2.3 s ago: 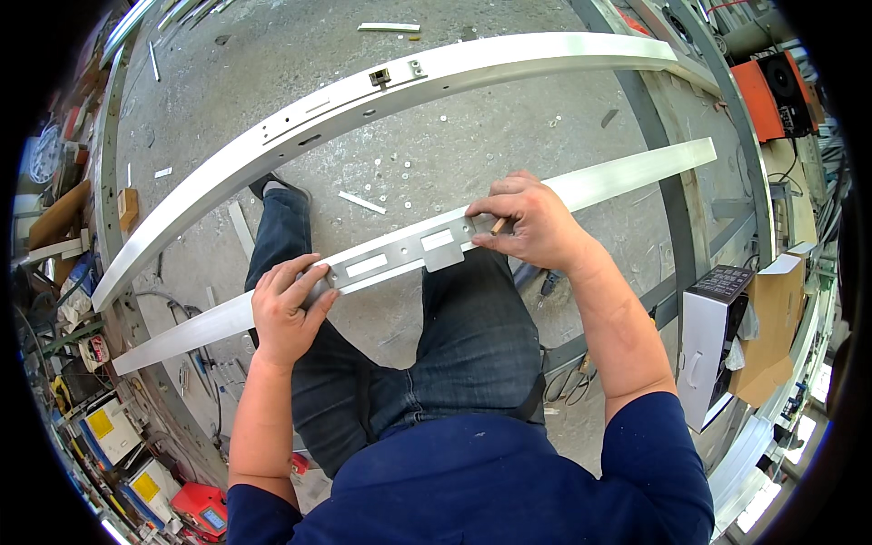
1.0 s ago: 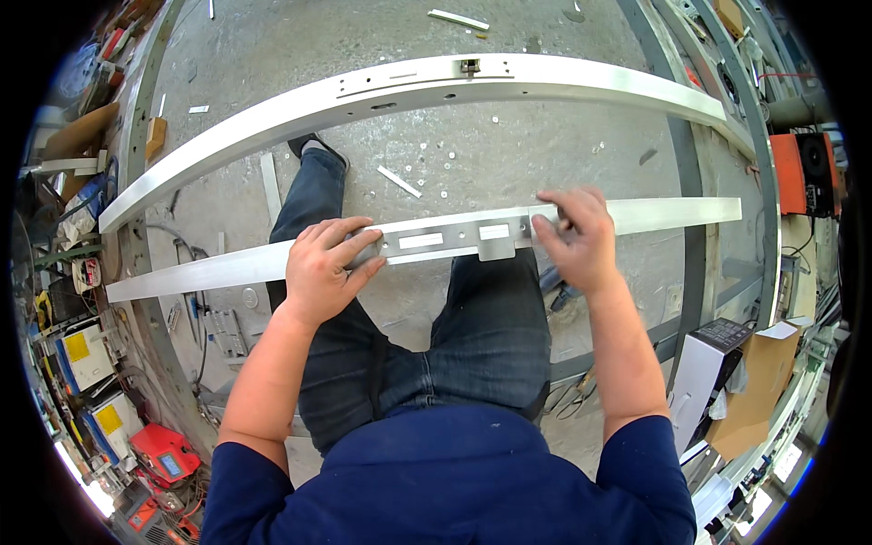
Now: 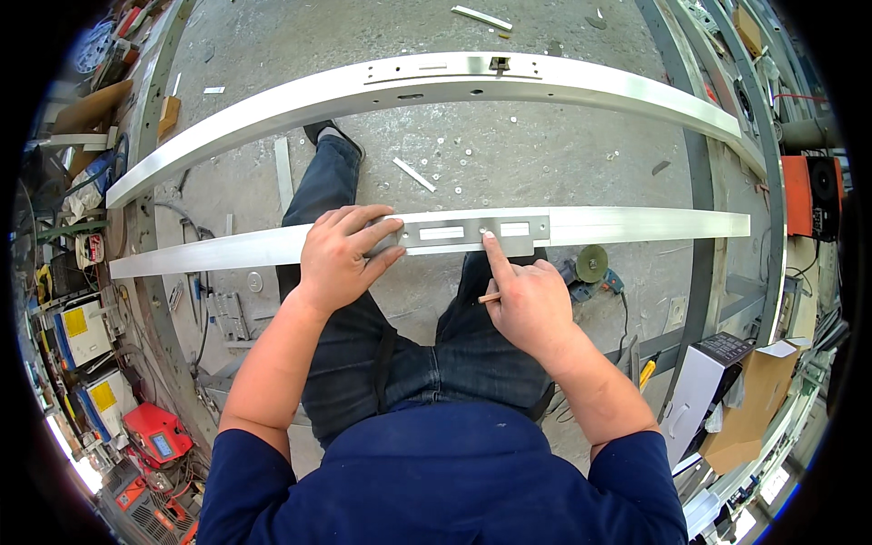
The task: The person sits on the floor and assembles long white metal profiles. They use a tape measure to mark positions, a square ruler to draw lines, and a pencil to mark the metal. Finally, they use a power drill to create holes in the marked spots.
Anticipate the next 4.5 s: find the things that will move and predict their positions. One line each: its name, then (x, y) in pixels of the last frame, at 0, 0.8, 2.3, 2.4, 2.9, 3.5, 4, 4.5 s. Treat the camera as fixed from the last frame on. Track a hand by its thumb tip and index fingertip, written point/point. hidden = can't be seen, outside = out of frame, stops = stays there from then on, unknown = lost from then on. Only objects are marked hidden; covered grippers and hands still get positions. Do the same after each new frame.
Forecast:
short wooden pencil: (488, 297) (490, 294) (532, 235) (531, 235) (531, 238) (548, 204) (527, 201) (546, 197)
left hand: (398, 250)/(396, 224) (454, 297)/(466, 249) (465, 283)/(478, 231) stops
right hand: (496, 290)/(490, 235) (491, 291)/(489, 235) (520, 238)/(524, 227) (521, 237)/(522, 228) (518, 241)/(522, 233) (536, 215)/(543, 214) (511, 214)/(519, 216) (528, 211)/(535, 214)

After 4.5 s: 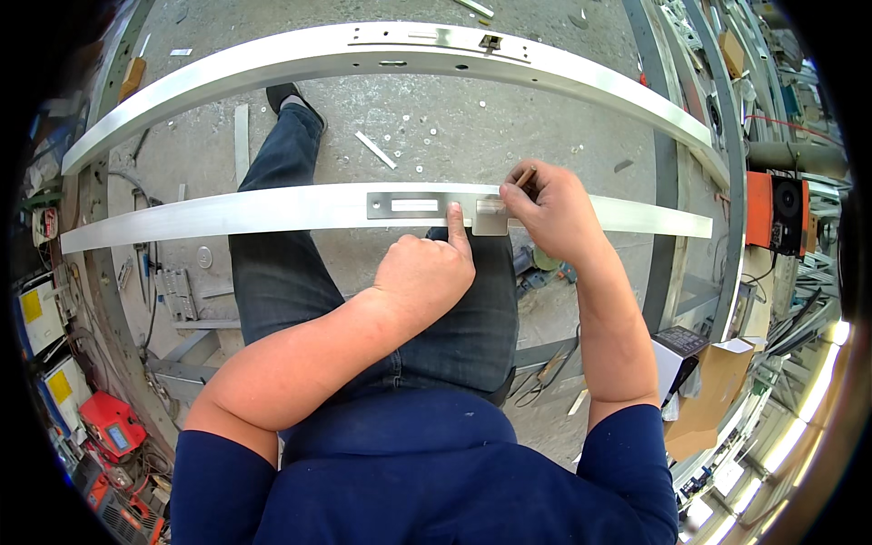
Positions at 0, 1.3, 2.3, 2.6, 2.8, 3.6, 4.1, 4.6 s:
slotted metal strike plate: (450, 204) (449, 205) (405, 208) (400, 205) (398, 205) (417, 205) (427, 204) (425, 203)
short wooden pencil: (523, 178) (510, 220) (438, 206) (433, 204) (431, 204) (433, 168) (444, 176) (449, 207)
left hand: (436, 263)/(454, 209) (438, 262)/(453, 211) (457, 265)/(457, 263) (463, 265)/(461, 260) (462, 266)/(461, 260) (451, 265)/(455, 223) (450, 266)/(453, 239) (452, 270)/(448, 277)
right hand: (504, 191)/(509, 195) (492, 216)/(494, 208) (428, 214)/(425, 200) (422, 213)/(419, 200) (420, 213)/(417, 200) (417, 186)/(426, 184) (436, 192)/(444, 189) (441, 213)/(449, 206)

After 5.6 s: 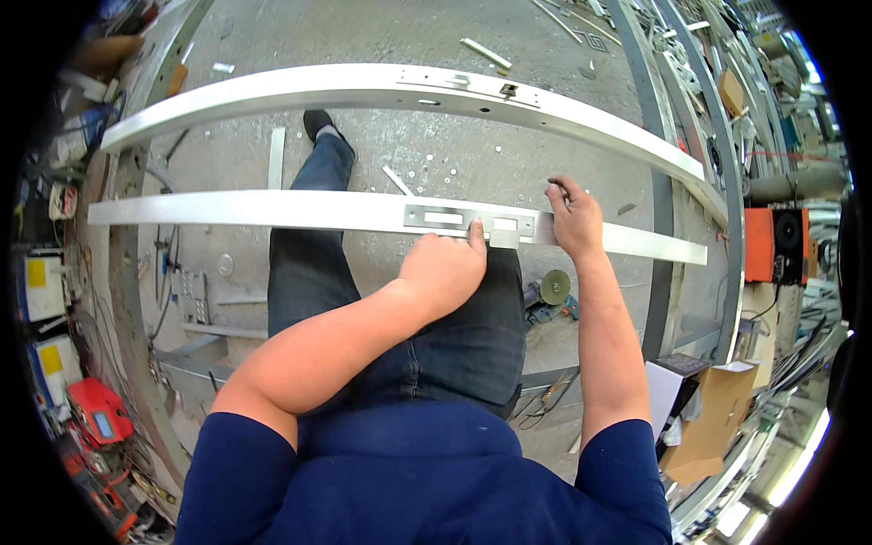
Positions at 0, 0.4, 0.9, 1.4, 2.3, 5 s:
slotted metal strike plate: (471, 221) (472, 219) (408, 311) (454, 341) (603, 369) hidden
short wooden pencil: (560, 187) (553, 184) (581, 201) (507, 338) hidden hidden
plain long white metal profile: (406, 214) (428, 209) (421, 195) (414, 171) stops
left hand: (457, 268)/(468, 229) (431, 238)/(436, 228) (369, 329)/(367, 316) (415, 344)/(443, 315) (377, 334)/(392, 302) (344, 308)/(339, 285)
right hand: (552, 186)/(551, 179) (546, 182)/(546, 177) (573, 193)/(570, 186) (488, 359)/(491, 343) (598, 399)/(600, 400) (597, 329)/(737, 234)

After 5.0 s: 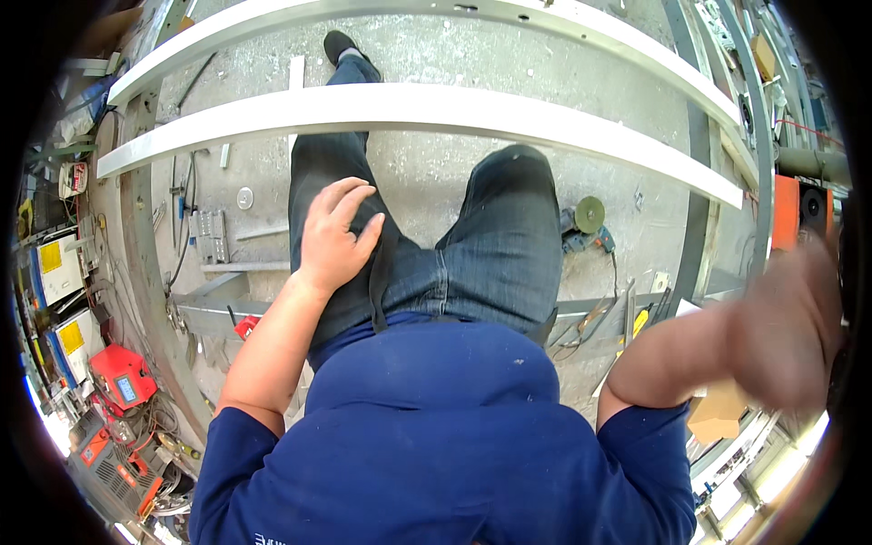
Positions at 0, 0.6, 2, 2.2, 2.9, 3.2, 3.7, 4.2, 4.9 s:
plain long white metal profile: (416, 106) (390, 99) (541, 75) stops
angle grinder with green disc: (580, 223) (580, 223) (580, 223) (580, 223) (536, 232) (532, 241) (458, 289) (457, 299) (457, 299)
left hand: (375, 214)/(369, 188) (314, 117)/(287, 81) (293, 138)/(297, 159) (305, 113)/(308, 133) (172, 162)/(177, 181) (169, 155)/(176, 172) (166, 158)/(165, 170) (162, 169)/(156, 168) (168, 176)/(179, 178)
right hand: (675, 201)/(795, 112) (615, 131)/(617, 93) (634, 292)/(634, 287) (664, 312)/(661, 307) (523, 225)/(535, 246) (530, 224)/(543, 239) (469, 280)/(471, 272) (511, 224)/(508, 231) (589, 247)/(592, 244)

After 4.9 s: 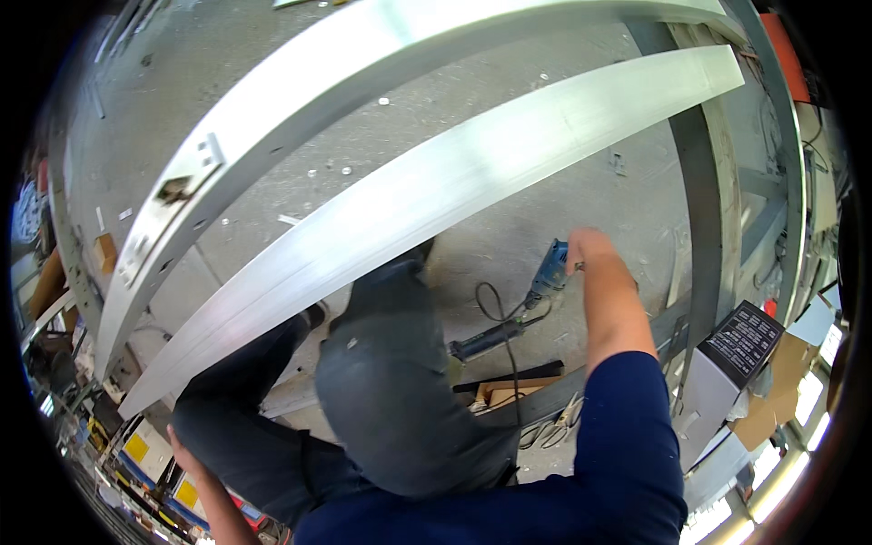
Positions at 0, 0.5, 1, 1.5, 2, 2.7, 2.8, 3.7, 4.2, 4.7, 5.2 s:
blue corded power drill: (550, 270) (535, 280) outside (321, 538) outside (241, 509) (236, 508) hidden outside (301, 514) (284, 514)
left hand: (171, 422)/(178, 412) (180, 395)/(185, 389) outside/(278, 510) outside/(303, 526) outside/(327, 530) (207, 504)/(220, 492) (187, 479)/(205, 476) (105, 481)/(156, 506) (244, 446)/(315, 441) (271, 416)/(335, 427) (271, 414)/(337, 433)
right hand: (576, 271)/(580, 260) (562, 312)/(576, 285) outside outside (288, 524)/(291, 514) (345, 544)/(302, 493) outside/(303, 504) unknown

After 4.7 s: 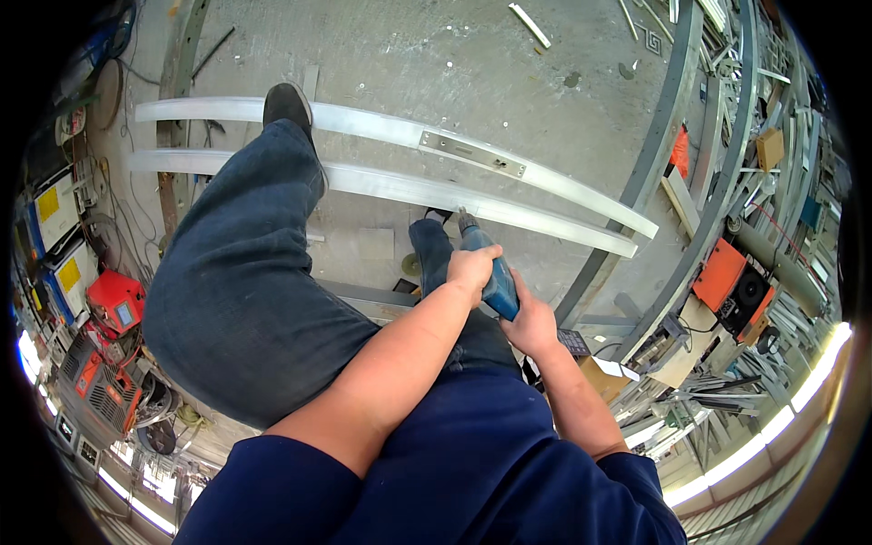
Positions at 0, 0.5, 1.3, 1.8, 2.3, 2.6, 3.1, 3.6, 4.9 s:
blue corded power drill: (493, 277) (493, 276) (492, 273) (470, 265) (483, 261) (508, 269) (508, 262) (515, 257) (519, 238)
left hand: (496, 248)/(489, 258) (494, 247)/(485, 260) (492, 246)/(482, 258) (478, 227)/(478, 243) (490, 226)/(490, 241) (506, 234)/(502, 250) (503, 229)/(497, 246) (508, 221)/(506, 239) (509, 207)/(511, 222)
right hand: (505, 320)/(514, 269) (504, 318)/(513, 266) (504, 315)/(511, 264) (485, 310)/(496, 255) (503, 305)/(508, 252) (524, 308)/(524, 255) (526, 298)/(522, 245) (539, 292)/(528, 238) (545, 273)/(528, 219)

